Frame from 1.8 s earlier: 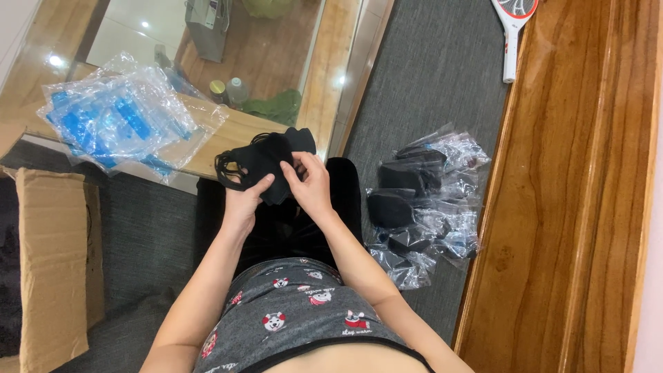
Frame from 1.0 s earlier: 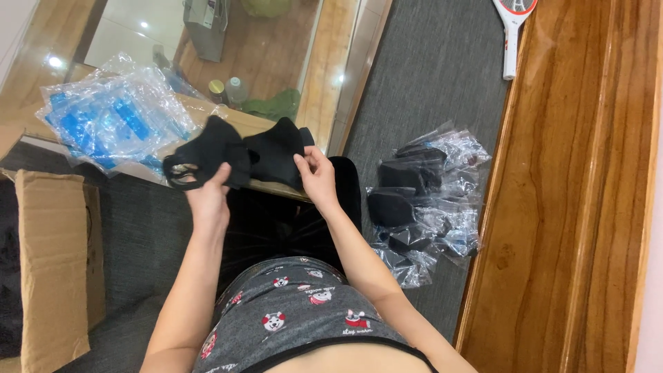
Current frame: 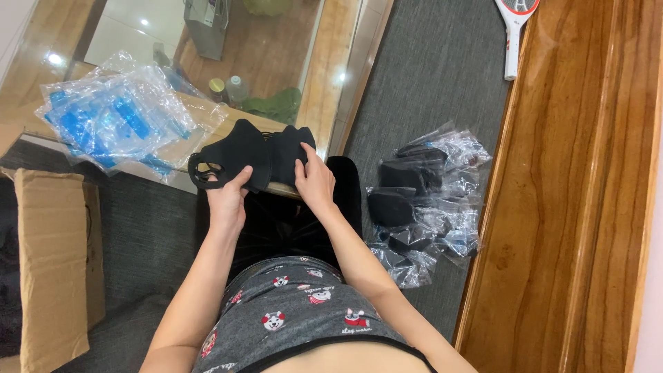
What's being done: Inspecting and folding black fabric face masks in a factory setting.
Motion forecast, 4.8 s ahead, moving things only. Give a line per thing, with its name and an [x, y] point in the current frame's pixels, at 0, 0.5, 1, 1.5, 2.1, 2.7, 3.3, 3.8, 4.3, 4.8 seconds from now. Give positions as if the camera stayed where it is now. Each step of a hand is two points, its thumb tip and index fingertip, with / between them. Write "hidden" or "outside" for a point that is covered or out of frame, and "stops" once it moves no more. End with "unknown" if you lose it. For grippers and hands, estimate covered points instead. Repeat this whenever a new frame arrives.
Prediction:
stack of black fabric face masks: [236, 156] [242, 155] [261, 167] [264, 172] [249, 162] [212, 152] [214, 151] [221, 151] [225, 153] [235, 154]
black fabric face mask: hidden hidden [265, 163] [268, 167] [255, 157] [270, 148] [283, 151] stops
left hand: [253, 164]/[226, 161] [256, 163]/[238, 158] [276, 174]/[259, 163] [283, 177]/[264, 165] [266, 167]/[250, 160] [234, 165]/[212, 151] [233, 157]/[201, 153] [240, 160]/[214, 154] [246, 158]/[211, 158] [248, 160]/[228, 155]
right hand: [301, 162]/[303, 146] [300, 162]/[303, 146] [294, 145]/[295, 130] [285, 148]/[285, 135] [273, 168]/[280, 159] [288, 153]/[287, 151] [298, 159]/[302, 149] [295, 159]/[303, 135] [285, 165]/[288, 141] [291, 154]/[291, 132]

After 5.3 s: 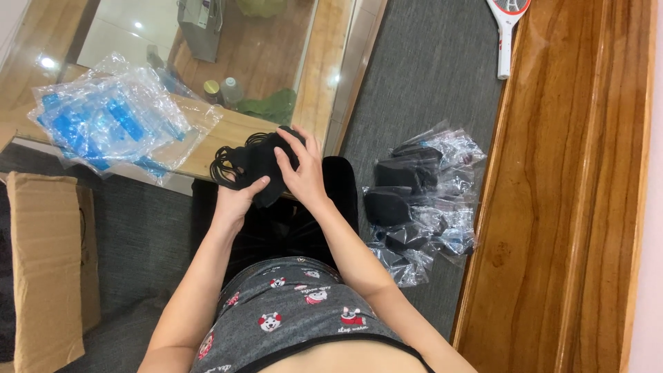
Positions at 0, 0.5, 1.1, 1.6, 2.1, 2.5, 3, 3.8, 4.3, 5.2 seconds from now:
stack of black fabric face masks: [253, 170] [248, 166] [247, 160] [189, 147] [210, 149] [215, 152] [219, 154] [231, 153] [257, 169] [244, 161]
black fabric face mask: [259, 165] [257, 159] [253, 155] [271, 146] [276, 150] [277, 152] [282, 149] stops
left hand: [272, 177]/[254, 162] [263, 175]/[246, 160] [265, 174]/[247, 160] [210, 156]/[180, 151] [230, 157]/[199, 150] [236, 156]/[202, 152] [238, 160]/[206, 156] [245, 162]/[220, 153] [269, 177]/[251, 162] [263, 173]/[243, 158]
right hand: [276, 149]/[277, 129] [269, 166]/[279, 140] [276, 163]/[277, 158] [291, 155]/[291, 154] [293, 158]/[300, 145] [292, 159]/[296, 141] [291, 160]/[293, 145] [291, 160]/[293, 146] [280, 146]/[282, 130] [271, 168]/[274, 162]

